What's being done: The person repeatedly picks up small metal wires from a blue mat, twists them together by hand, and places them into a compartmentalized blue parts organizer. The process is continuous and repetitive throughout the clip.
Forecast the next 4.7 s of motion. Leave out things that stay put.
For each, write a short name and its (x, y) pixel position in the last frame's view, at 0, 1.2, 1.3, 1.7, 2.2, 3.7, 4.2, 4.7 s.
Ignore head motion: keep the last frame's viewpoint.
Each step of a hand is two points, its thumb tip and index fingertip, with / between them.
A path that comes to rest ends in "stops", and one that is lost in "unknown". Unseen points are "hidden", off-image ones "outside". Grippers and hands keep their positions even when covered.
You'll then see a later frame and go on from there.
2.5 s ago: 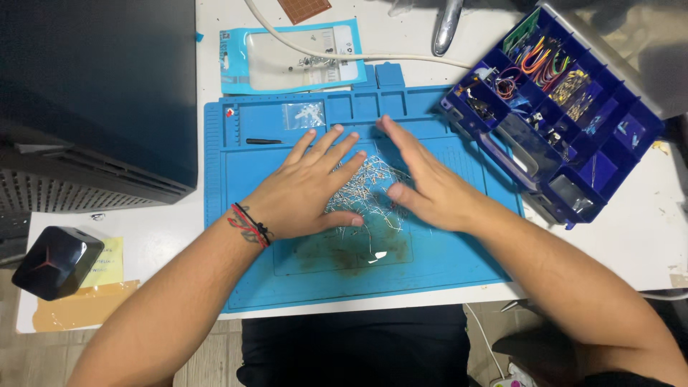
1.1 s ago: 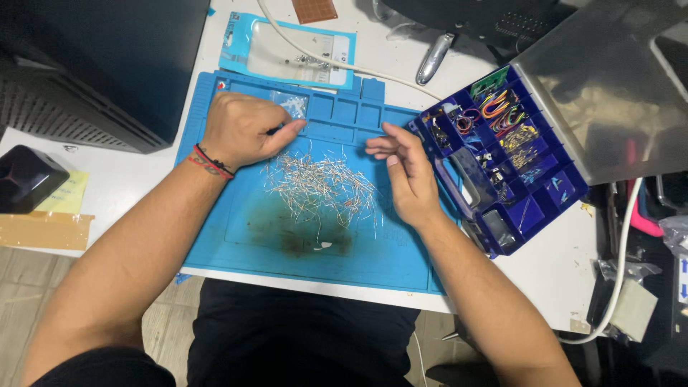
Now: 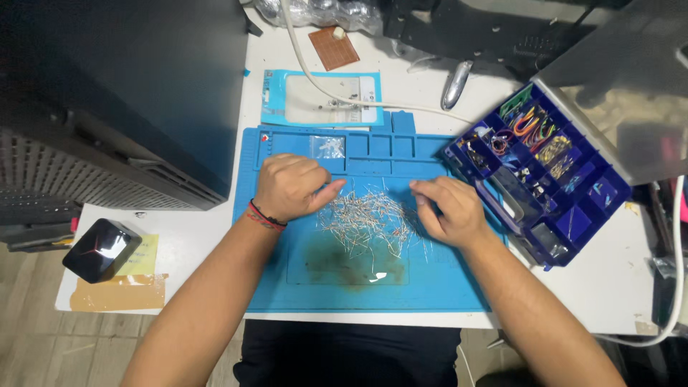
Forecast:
small metal wire: hidden hidden hidden (368, 207) (386, 199) (392, 210) (392, 202) (390, 203)
left hand: (342, 182)/(322, 185) (358, 222)/(356, 209) (358, 218)/(355, 210) (361, 211)/(355, 210) (379, 205)/(385, 200) (388, 209)/(389, 208) (386, 200)/(391, 202) (387, 200)/(392, 203)
right hand: (416, 194)/(408, 186) (368, 221)/(370, 210) (368, 219)/(370, 211) (372, 216)/(373, 201) (379, 206)/(386, 197) (390, 210)/(395, 209) (392, 204)/(394, 201) (392, 203)/(392, 201)

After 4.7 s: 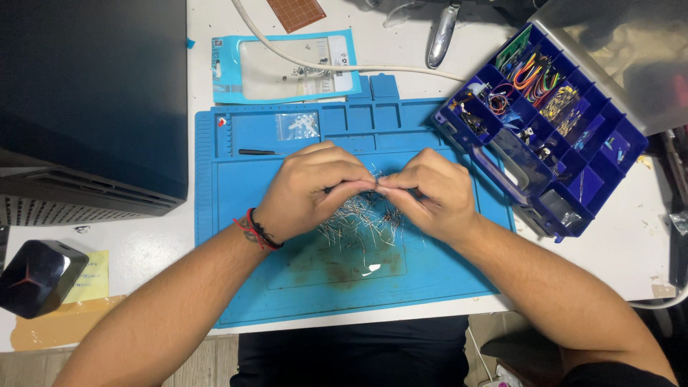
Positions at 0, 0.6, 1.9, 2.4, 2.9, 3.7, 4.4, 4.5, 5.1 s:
right hand: (379, 183)/(378, 180) (380, 176)/(380, 178) (384, 179)/(384, 180) (377, 185)/(386, 181) (380, 186)/(380, 185) (384, 187)/(382, 186) (387, 176)/(383, 176) (388, 174)/(383, 174) (376, 193)/(389, 153)

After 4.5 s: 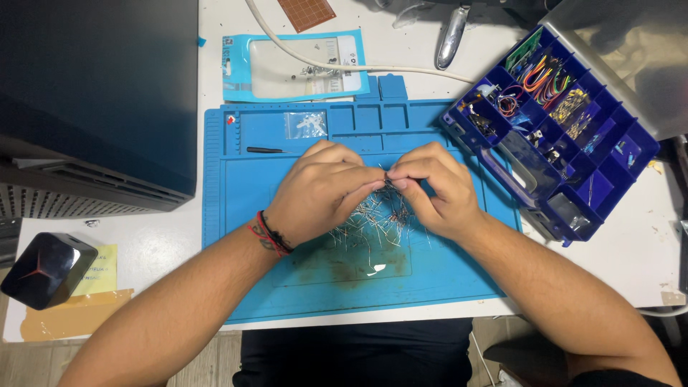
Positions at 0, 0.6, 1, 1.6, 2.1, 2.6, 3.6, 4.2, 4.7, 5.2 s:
left hand: (374, 180)/(386, 178) (378, 178)/(386, 178) (381, 184)/(391, 185) (380, 186)/(390, 182) (379, 188)/(386, 179) (380, 188)/(386, 180) (354, 165)/(365, 180) (353, 166)/(363, 187) (348, 167)/(364, 188) (367, 180)/(373, 183)
right hand: (395, 175)/(390, 175) (383, 193)/(397, 153) (375, 200)/(391, 154) (375, 199)/(389, 154) (374, 200)/(387, 153) (375, 201)/(388, 154) (566, 110)/(611, 53) (564, 125)/(591, 88) (586, 105)/(664, 46) (517, 159)/(542, 158)

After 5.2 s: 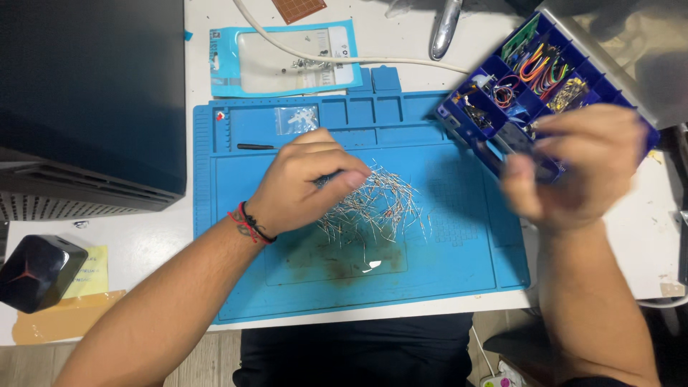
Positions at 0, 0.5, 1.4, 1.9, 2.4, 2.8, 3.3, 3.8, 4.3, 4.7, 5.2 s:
left hand: (359, 176)/(366, 179) (360, 204)/(353, 203) (368, 201)/(364, 205) (384, 197)/(393, 198) (385, 207)/(393, 198) (386, 197)/(392, 196) (384, 197)/(391, 197) (384, 199)/(389, 199) stops
right hand: (514, 153)/(539, 150) (414, 176)/(413, 163) (388, 198)/(385, 186) (393, 194)/(396, 191) (388, 196)/(399, 197) (393, 193)/(398, 192) (396, 197)/(400, 195) (397, 198)/(400, 198) stops

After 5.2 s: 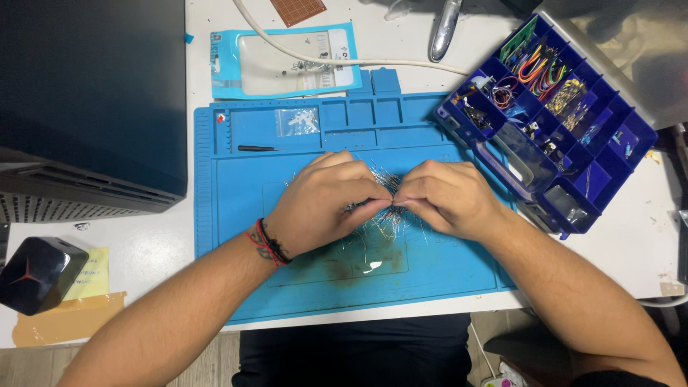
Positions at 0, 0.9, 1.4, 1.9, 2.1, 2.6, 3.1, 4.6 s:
small metal wire: (392, 201) (393, 199) (392, 199) (393, 200) (395, 201) (434, 189) hidden hidden
left hand: (386, 200)/(387, 200) (383, 201)/(388, 199) (385, 203)/(389, 199) (386, 202)/(389, 199) (385, 200)/(387, 198) (381, 191)/(383, 190) (379, 188)/(380, 186) (371, 200)/(377, 179)
right hand: (397, 194)/(396, 198) (397, 195)/(395, 194) (395, 197)/(395, 197) (397, 198)/(397, 201) (398, 201)/(399, 203) (426, 194)/(439, 200) (625, 93)/(645, 68) (398, 192)/(406, 192)

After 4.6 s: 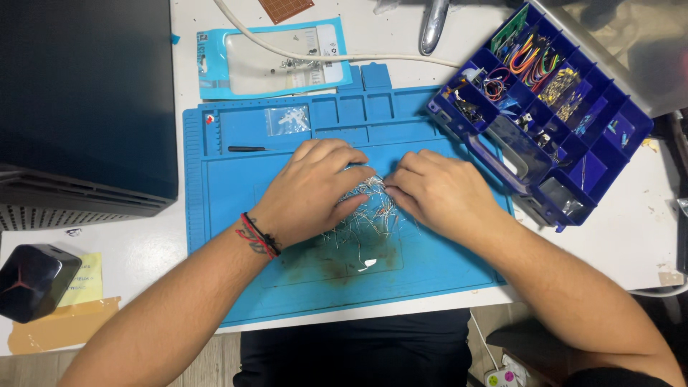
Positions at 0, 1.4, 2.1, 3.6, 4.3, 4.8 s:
left hand: (364, 197)/(368, 176) (365, 185)/(368, 184) (369, 182)/(379, 175) (371, 195)/(379, 186) (366, 189)/(376, 174) (369, 196)/(378, 173)
right hand: (390, 188)/(399, 187) (386, 183)/(384, 174) (393, 180)/(395, 153) (395, 184)/(394, 148) (402, 181)/(409, 128) (388, 194)/(390, 144)

